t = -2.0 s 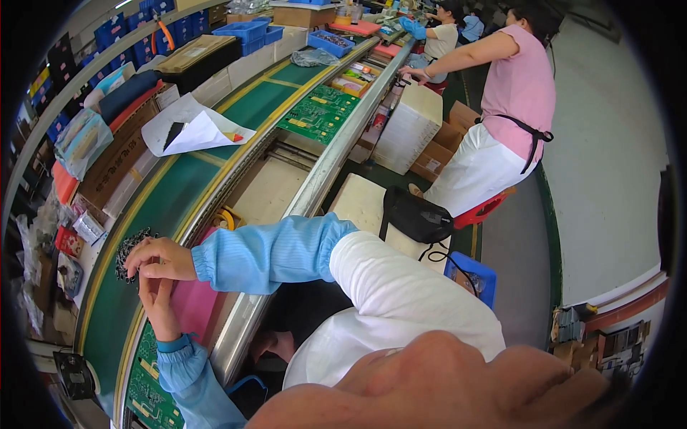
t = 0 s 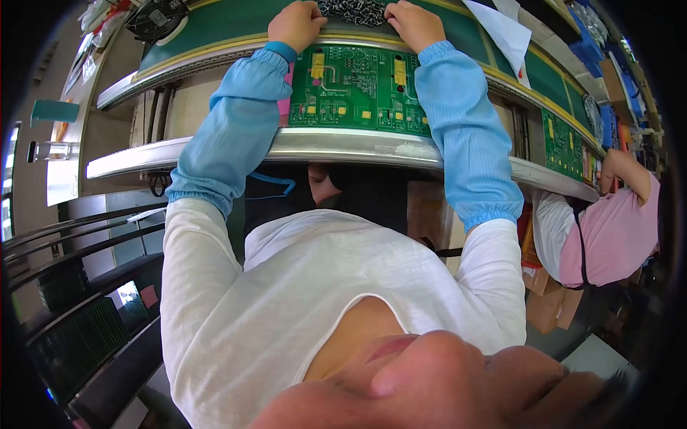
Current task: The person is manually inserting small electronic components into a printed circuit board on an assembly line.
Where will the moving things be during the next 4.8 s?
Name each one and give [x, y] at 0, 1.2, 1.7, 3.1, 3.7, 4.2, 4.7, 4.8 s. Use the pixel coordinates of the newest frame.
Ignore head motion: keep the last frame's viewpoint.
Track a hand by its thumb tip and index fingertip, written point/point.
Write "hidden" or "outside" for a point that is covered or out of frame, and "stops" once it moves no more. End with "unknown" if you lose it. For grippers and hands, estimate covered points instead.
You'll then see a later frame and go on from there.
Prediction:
small black electronic component: hidden [417, 60] [408, 62] [400, 58] stops
left hand: [317, 20]/[314, 19] [335, 28]/[340, 27] [339, 31]/[341, 31] [340, 49]/[343, 47] [336, 51]/[340, 46] [336, 54]/[342, 49] [311, 16]/[311, 11] [318, 12]/[318, 10]
right hand: [391, 16]/[391, 15] [422, 64]/[421, 58] [417, 68]/[416, 62] [407, 29]/[404, 24] [424, 29]/[420, 28] [422, 30]/[420, 26] [433, 27]/[433, 24] [435, 33]/[432, 24]

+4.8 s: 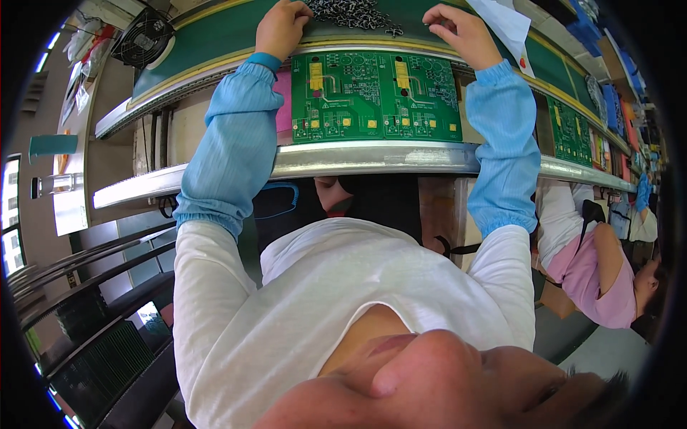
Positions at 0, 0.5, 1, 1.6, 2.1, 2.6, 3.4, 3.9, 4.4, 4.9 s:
left hand: [307, 17]/[306, 16] [319, 17]/[314, 18] [313, 24]/[313, 18] [324, 35]/[327, 29] [329, 46]/[334, 40] [335, 56]/[336, 50] [332, 57]/[335, 53] [316, 19]/[317, 16] [322, 26]/[321, 21] [312, 22]/[314, 17]
right hand: [431, 28]/[427, 19] [433, 53]/[430, 48] [419, 60]/[414, 54] [416, 61]/[413, 56] [411, 38]/[407, 30] [402, 25]/[399, 23] [418, 25]/[416, 22] [427, 25]/[423, 21] [422, 56]/[420, 51] [420, 58]/[418, 51]

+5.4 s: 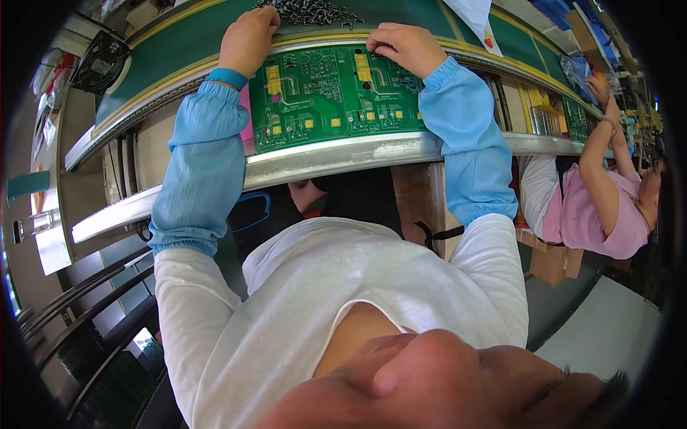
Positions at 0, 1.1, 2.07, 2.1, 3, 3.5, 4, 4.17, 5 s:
left hand: [273, 26]/[274, 21] [285, 37]/[285, 32] [284, 54]/[288, 49] [284, 54]/[288, 50] [288, 57]/[294, 53] [257, 18]/[255, 16] [268, 28]/[264, 25] [269, 28]/[266, 25] [272, 26]/[270, 26]
right hand: [376, 49]/[373, 46] [374, 15]/[373, 11] [378, 18]/[380, 14] [378, 18]/[380, 14] [381, 19]/[382, 15] [386, 18]/[384, 15] [386, 38]/[383, 32] [384, 43]/[381, 39] [378, 45]/[373, 40]

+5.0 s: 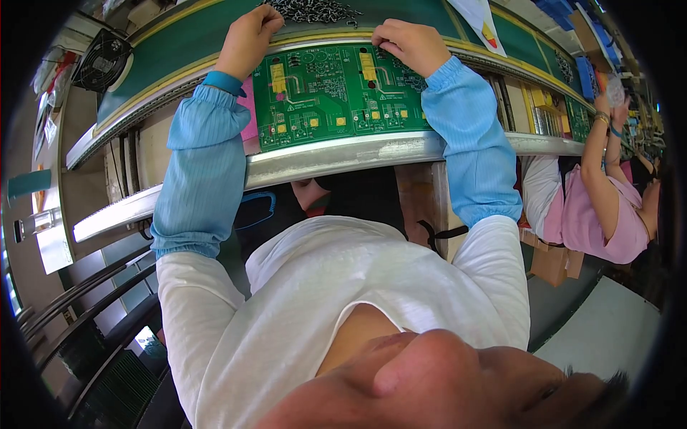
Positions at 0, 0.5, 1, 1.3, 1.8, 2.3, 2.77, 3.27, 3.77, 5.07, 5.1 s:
green printed circuit board: [346, 90] [346, 90] [346, 90] [346, 90] [346, 90] [346, 90] [346, 90] [346, 90] [346, 90] [433, 90] [446, 92]
left hand: [277, 23]/[275, 24] [285, 33]/[284, 31] [293, 28]/[289, 27] [290, 32]/[286, 31] [295, 34]/[292, 33] [296, 46]/[290, 46] [295, 49]/[292, 46] [295, 49]/[291, 46] [293, 47]/[294, 46] [259, 27]/[252, 20] [258, 28]/[251, 21]
right hand: [383, 44]/[378, 38] [383, 42]/[379, 36] [390, 45]/[385, 36] [383, 45]/[376, 36] [395, 40]/[386, 34] [400, 38]/[396, 30] [397, 37]/[395, 29] [395, 37]/[394, 31] [395, 39]/[393, 33] [366, 144]/[364, 125] [382, 138]/[381, 123]

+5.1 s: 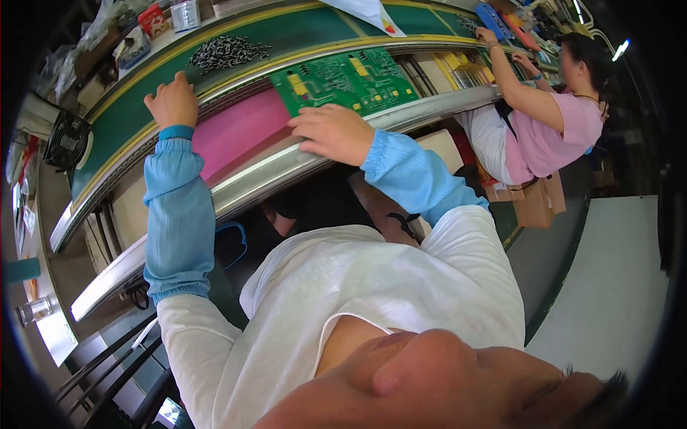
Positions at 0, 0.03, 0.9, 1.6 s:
left hand: [192, 83]/[185, 78] [192, 84]/[184, 79] [101, 182]/[92, 192] [71, 356]/[75, 376]
right hand: [304, 150]/[297, 136] [315, 141]/[311, 129] [247, 97]/[258, 94] [255, 100]/[250, 104]

